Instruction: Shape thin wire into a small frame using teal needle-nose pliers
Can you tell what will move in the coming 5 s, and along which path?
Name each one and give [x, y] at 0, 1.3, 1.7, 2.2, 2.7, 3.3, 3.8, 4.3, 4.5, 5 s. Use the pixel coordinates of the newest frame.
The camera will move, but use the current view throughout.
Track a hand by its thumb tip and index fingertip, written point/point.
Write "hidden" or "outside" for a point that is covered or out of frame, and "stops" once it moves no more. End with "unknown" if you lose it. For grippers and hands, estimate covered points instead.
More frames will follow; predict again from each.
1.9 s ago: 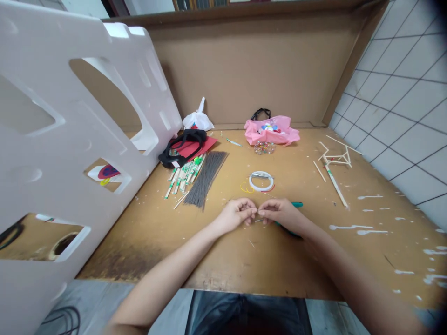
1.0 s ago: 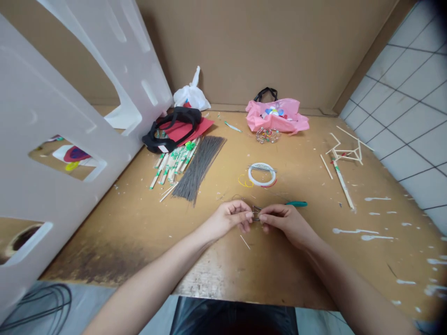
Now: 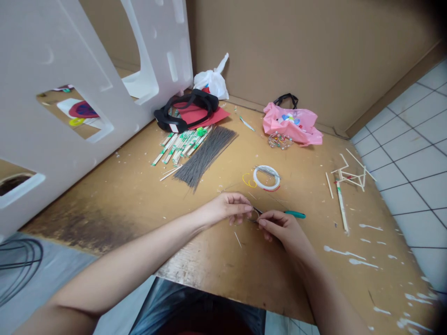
teal needle-nose pliers: [288, 213] [288, 213] [288, 213] [276, 222] [276, 223] [297, 237] [313, 239] [311, 244] [310, 243] [309, 241]
right hand: [258, 220]/[260, 225] [256, 219]/[258, 223] [268, 225]/[266, 216] [283, 241]/[278, 212] [285, 242]/[279, 214] [311, 256]/[302, 233] [326, 258]/[325, 248] [334, 261]/[326, 251] [334, 259]/[325, 249] [330, 248]/[323, 243]

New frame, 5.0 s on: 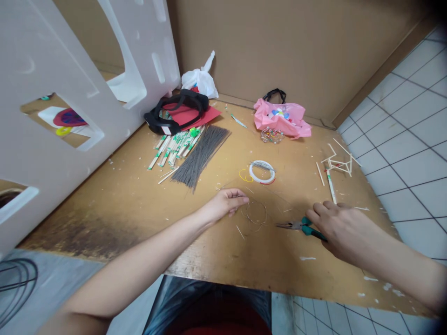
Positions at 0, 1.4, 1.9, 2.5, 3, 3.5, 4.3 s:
teal needle-nose pliers: [305, 226] [285, 208] [285, 209] [285, 209] [286, 211] [283, 211] [297, 209]
left hand: [253, 199]/[245, 203] [251, 204]/[246, 206] [251, 204]/[245, 206] [252, 204]/[244, 207] [252, 206]/[245, 209] [253, 205]/[246, 208] [253, 208]/[246, 214]
right hand: [324, 230]/[318, 226] [303, 204]/[291, 199] [301, 203]/[290, 199] [302, 204]/[291, 200] [302, 205]/[292, 202] [298, 211]/[290, 206] [320, 211]/[305, 206]

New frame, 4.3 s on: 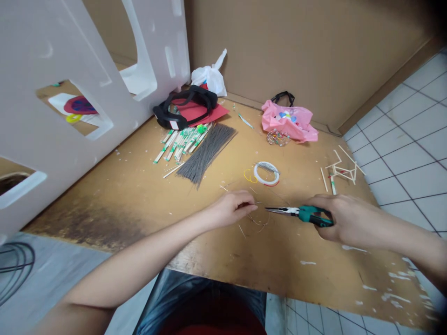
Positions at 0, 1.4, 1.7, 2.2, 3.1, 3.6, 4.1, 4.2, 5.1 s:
teal needle-nose pliers: [302, 213] [283, 212] [283, 213] [284, 213] [294, 208] [290, 211] [298, 200] stops
thin bent wire piece: [258, 217] [256, 215] [256, 216] [256, 216] [255, 207] [257, 210] [259, 214] [262, 214] [258, 206]
left hand: [258, 209]/[251, 214] [257, 204]/[243, 207] [258, 205]/[243, 207] [257, 205]/[243, 208] [254, 193]/[245, 203] [257, 199]/[249, 208] [257, 210]/[253, 216] [259, 211]/[253, 210] [248, 197]/[245, 200]
right hand: [325, 216]/[310, 211] [302, 208]/[290, 201] [303, 209]/[289, 201] [303, 210]/[289, 203] [296, 217]/[295, 203] [289, 216]/[290, 202] [260, 208]/[257, 209] [266, 205]/[263, 206] [279, 199]/[273, 198]

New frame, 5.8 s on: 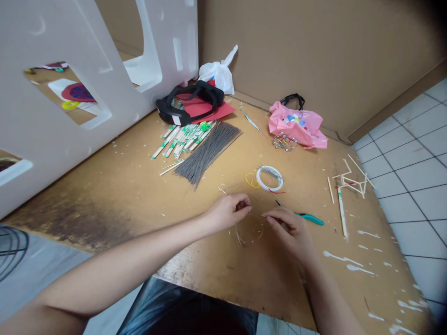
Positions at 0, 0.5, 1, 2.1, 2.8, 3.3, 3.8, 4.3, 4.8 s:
thin bent wire piece: [251, 226] [252, 224] [258, 224] [251, 213] [252, 218] [252, 223] [256, 219] [256, 223] [256, 226]
left hand: [250, 209]/[248, 212] [252, 210]/[249, 213] [259, 220]/[261, 216] [253, 196]/[248, 197] [256, 202]/[252, 203] [257, 206]/[253, 207] [255, 201]/[249, 202] [253, 209]/[250, 207] [254, 212]/[253, 211]
right hand: [268, 218]/[262, 218] [267, 221]/[260, 219] [268, 218]/[263, 221] [259, 220]/[255, 224] [260, 220]/[258, 224] [260, 218]/[260, 224] [267, 215]/[259, 212] [267, 217]/[258, 213] [266, 218]/[256, 214]

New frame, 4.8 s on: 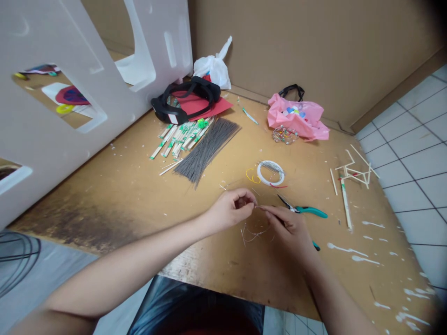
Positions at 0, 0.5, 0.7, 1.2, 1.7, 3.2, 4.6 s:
teal needle-nose pliers: [298, 210] [298, 210] [298, 210] [298, 210] [298, 210] [294, 232] [285, 237]
left hand: [255, 207]/[255, 207] [256, 209]/[256, 211] [255, 199]/[257, 202] stops
right hand: [268, 213]/[257, 209] [266, 214]/[257, 211] [267, 214]/[259, 210] [264, 214]/[256, 208] [286, 222]/[282, 209] [310, 247]/[288, 224] [301, 252]/[283, 238]

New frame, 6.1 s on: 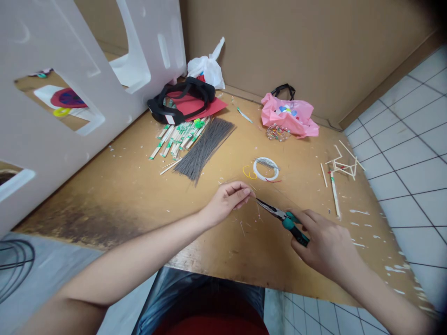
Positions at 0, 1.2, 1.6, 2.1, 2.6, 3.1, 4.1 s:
teal needle-nose pliers: [288, 221] [286, 220] [292, 219] [277, 212] [274, 207] [272, 208] [289, 220]
thin bent wire piece: [255, 207] [253, 206] [254, 214] [250, 213] [249, 210] [243, 213] [253, 209]
left hand: [252, 189]/[253, 197] [251, 191]/[253, 197] [248, 188]/[251, 194] [250, 194]/[244, 204] [247, 187]/[241, 194] [248, 187]/[245, 193] [251, 189]/[248, 198]
right hand: [298, 234]/[288, 213] [297, 231]/[288, 214] [299, 236]/[286, 217] [280, 235]/[261, 217] [279, 228]/[258, 213] [274, 228]/[255, 212] [297, 233]/[285, 214]

